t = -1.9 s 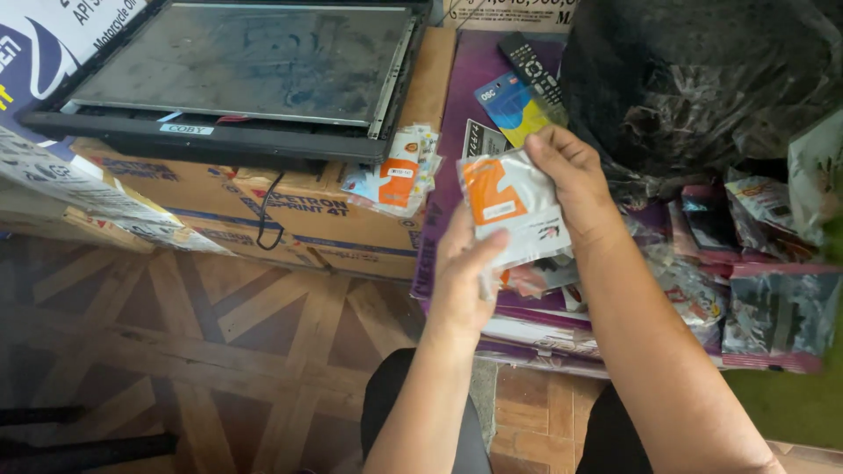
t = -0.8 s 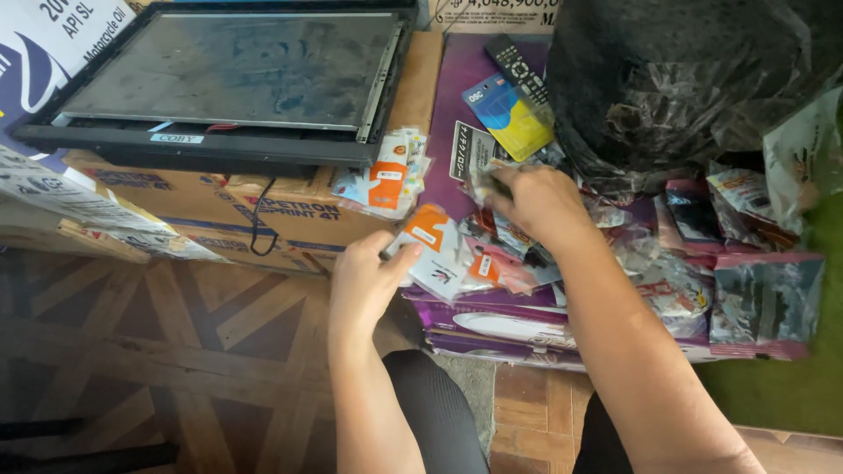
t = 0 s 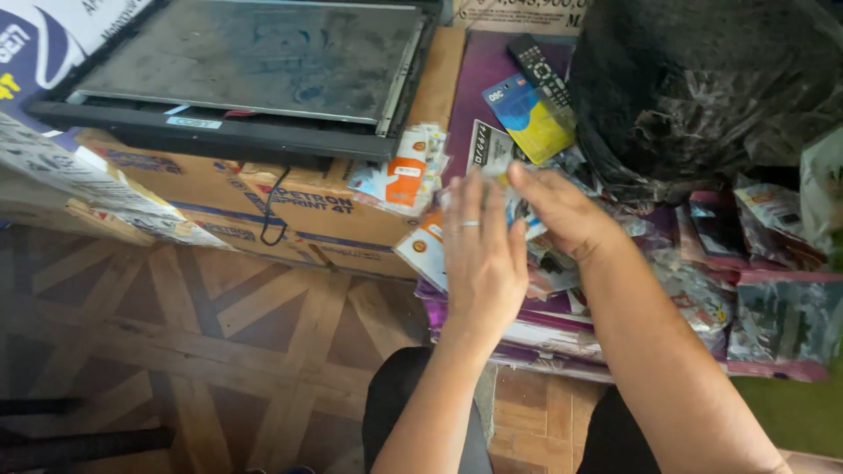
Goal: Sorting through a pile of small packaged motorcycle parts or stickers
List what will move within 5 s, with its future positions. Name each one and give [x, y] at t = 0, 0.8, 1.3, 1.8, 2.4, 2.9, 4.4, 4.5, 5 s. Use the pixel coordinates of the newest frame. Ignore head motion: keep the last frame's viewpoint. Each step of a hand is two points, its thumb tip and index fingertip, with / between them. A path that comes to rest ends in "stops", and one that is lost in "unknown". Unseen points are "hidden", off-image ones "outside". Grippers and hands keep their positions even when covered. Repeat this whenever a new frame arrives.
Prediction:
white wiping cloth: [494, 175] hidden hidden [477, 283] [478, 250] [479, 220] hidden hidden [418, 229]
MBI packet with yellow-dotted back: [524, 211] [501, 185] [509, 179] [500, 190] [481, 253] hidden [503, 277] stops
red and white sprocket packet: hidden hidden hidden hidden [520, 178] [506, 214] [487, 227] [493, 226] [467, 248]
left hand: [515, 217]/[502, 182] [513, 217]/[534, 210] [509, 228]/[522, 227] [490, 216]/[486, 187] [471, 291]/[477, 267] [481, 213]/[485, 176] [505, 269]/[496, 247] [490, 265]/[491, 242] [414, 215]/[401, 182]
right hand: [515, 168]/[501, 194] [526, 148]/[511, 177] [539, 138]/[522, 159] [574, 121]/[545, 160] [521, 180]/[520, 175] [510, 186]/[504, 188] [517, 196]/[544, 180] [522, 191]/[543, 188] [537, 160]/[523, 162]

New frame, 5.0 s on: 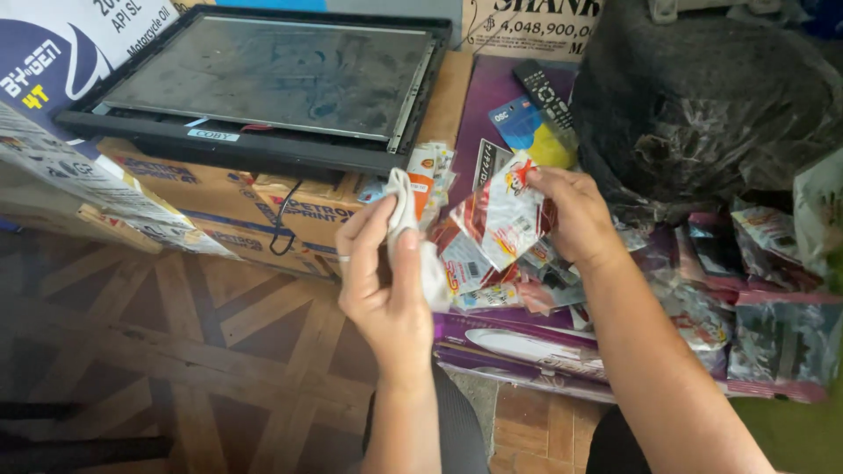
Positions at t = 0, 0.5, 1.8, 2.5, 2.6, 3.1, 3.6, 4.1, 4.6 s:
white wiping cloth: [414, 244] [498, 212] hidden [447, 215] [447, 219] [444, 243] [440, 212] [445, 219] [449, 226]
red and white sprocket packet: [503, 211] [501, 202] [500, 202] [480, 226] [481, 226] [473, 222] hidden hidden hidden
red and white sprocket packet: hidden hidden hidden [518, 230] [517, 227] [528, 200] [485, 230] [488, 231] [505, 198]
left hand: [409, 230]/[397, 199] [499, 237]/[520, 228] [473, 227]/[495, 201] [506, 271]/[484, 231] [493, 270]/[481, 238] [454, 265]/[457, 253] [478, 222]/[473, 206] [475, 222]/[481, 189] [412, 223]/[418, 190]
right hand: [530, 178]/[517, 180] [522, 179]/[508, 188] [529, 198]/[526, 193] [527, 261]/[516, 229] [525, 257]/[519, 233] [550, 196]/[555, 188] [515, 210]/[505, 204] [509, 216]/[501, 210] [561, 179]/[554, 168]

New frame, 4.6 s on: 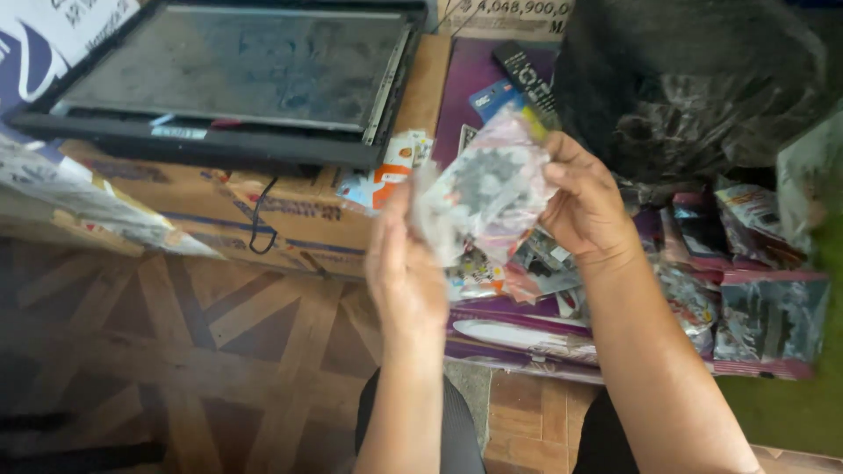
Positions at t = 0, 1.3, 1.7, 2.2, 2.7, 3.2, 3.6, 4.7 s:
white wiping cloth: [435, 217] [444, 208] [458, 218] [484, 225] [465, 219] [495, 250] [469, 290] [563, 249]
red and white sprocket packet: [491, 187] [480, 227] [460, 227] stops
red and white sprocket packet: hidden [520, 182] [502, 185] [498, 208] [504, 208] [490, 213] [486, 188] [486, 188]
left hand: [396, 215]/[402, 181] [452, 270]/[474, 242] [424, 236]/[444, 214] [456, 225]/[470, 214] [491, 235]/[478, 206] [476, 258]/[492, 232] [447, 293]/[473, 270] [568, 274]/[567, 225]
right hand: [549, 165]/[541, 154] [556, 194]/[559, 188] [535, 170]/[533, 163] [501, 201]/[489, 198] [514, 191]/[516, 189] [530, 227]/[534, 201] [537, 225]/[537, 199] [573, 327]/[588, 289]

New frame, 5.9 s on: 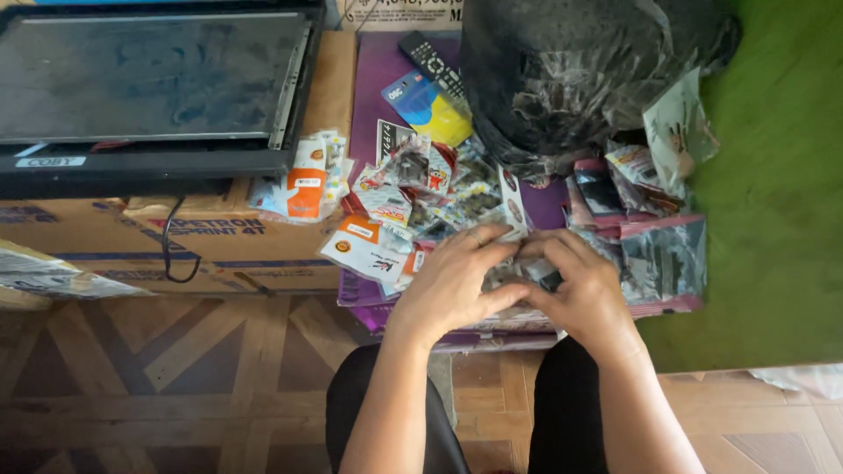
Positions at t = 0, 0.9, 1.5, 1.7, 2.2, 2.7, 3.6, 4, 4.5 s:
white wiping cloth: [508, 237] [443, 213] [423, 185] [407, 202] [400, 197] [392, 192] [418, 208] hidden hidden
clear parts packet with red lettering: [522, 269] [459, 229] [454, 179] [421, 186] [405, 154] [400, 148] stops
yellow-dotted sprocket packet: hidden hidden hidden hidden [466, 226] [473, 232] [472, 211] [485, 205] [448, 204]
left hand: [520, 294]/[516, 251] [436, 236]/[418, 210] [467, 239]/[424, 172] [456, 239]/[419, 178] [417, 215]/[405, 173] [392, 216]/[375, 174] [412, 212]/[420, 194] [502, 239]/[477, 185] [465, 225]/[449, 206]
right hand: [505, 286]/[521, 259] [500, 228]/[500, 205] [481, 184]/[483, 177] [471, 190]/[472, 179] [457, 217]/[455, 193] [486, 210]/[487, 201] [498, 185]/[485, 180] [504, 180]/[507, 170] [480, 228]/[475, 216]

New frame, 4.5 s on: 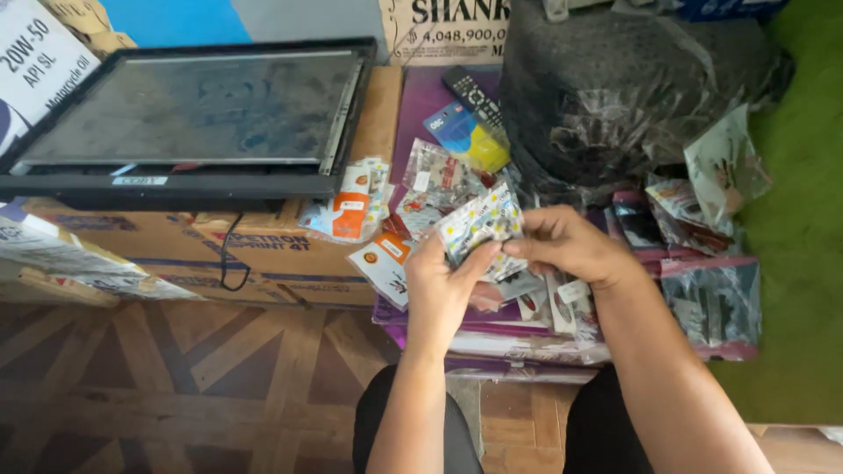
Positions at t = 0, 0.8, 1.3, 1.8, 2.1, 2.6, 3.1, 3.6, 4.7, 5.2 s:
white wiping cloth: hidden [441, 252] [440, 251] [421, 236] [437, 229] [507, 230] [522, 239] [464, 257] [415, 237] [401, 245]
yellow-dotted sprocket packet: [481, 230] [439, 181] stops
orange and white parts packet: hidden [482, 257] [486, 264] [476, 248] [493, 230] [485, 225] [449, 239] [484, 221] [405, 245] [405, 245]
left hand: [495, 250]/[481, 232] [434, 228]/[428, 246] [427, 227]/[425, 248] [396, 219]/[403, 238] [410, 227]/[417, 231] [506, 247]/[494, 214] [526, 250]/[522, 219] [471, 239]/[471, 223] [433, 237]/[427, 228] [418, 238]/[421, 241]
right hand: [511, 254]/[507, 243] [500, 248]/[507, 243] [495, 314]/[499, 259] [515, 249]/[513, 247] [544, 212]/[541, 217] [544, 207]/[528, 208] [533, 224]/[522, 234] [568, 193]/[559, 188] [509, 262]/[521, 247] [507, 223]/[508, 216]

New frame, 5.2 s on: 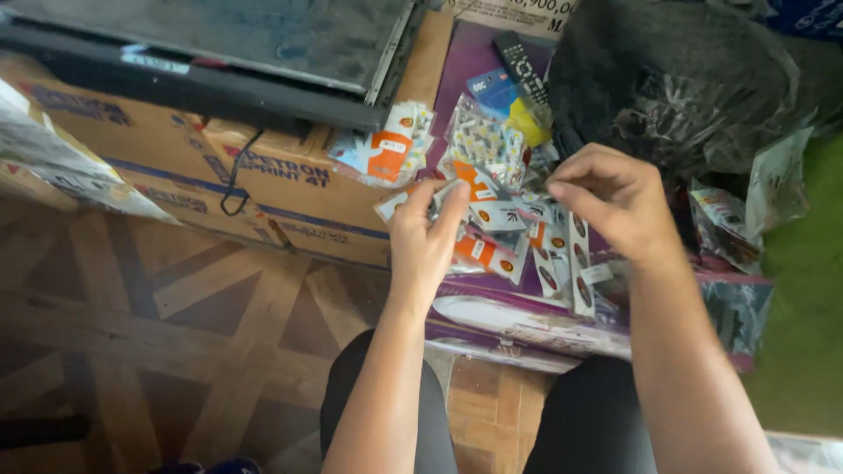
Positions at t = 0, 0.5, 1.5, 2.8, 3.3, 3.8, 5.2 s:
white wiping cloth: [444, 198] [447, 201] [463, 200] [536, 203] [500, 186] [470, 173] [397, 207]
pink and white sprocket packet: hidden [540, 230] [519, 212] [552, 197] [495, 207] hidden hidden
orange and white parts packet: [486, 253] [486, 253] [486, 253] [486, 253] [486, 253] [486, 253] [461, 262]
left hand: [469, 192]/[464, 198] [474, 199]/[462, 203] [458, 185]/[466, 172] [572, 217]/[541, 162] [493, 205]/[483, 189] [453, 196]/[460, 187] [400, 202]/[407, 183]
right hand: [551, 196]/[555, 189] [553, 263]/[557, 231] [537, 192]/[539, 197] [567, 184]/[560, 180] [574, 181]/[579, 169] [542, 210]/[542, 200] [492, 250]/[494, 238]

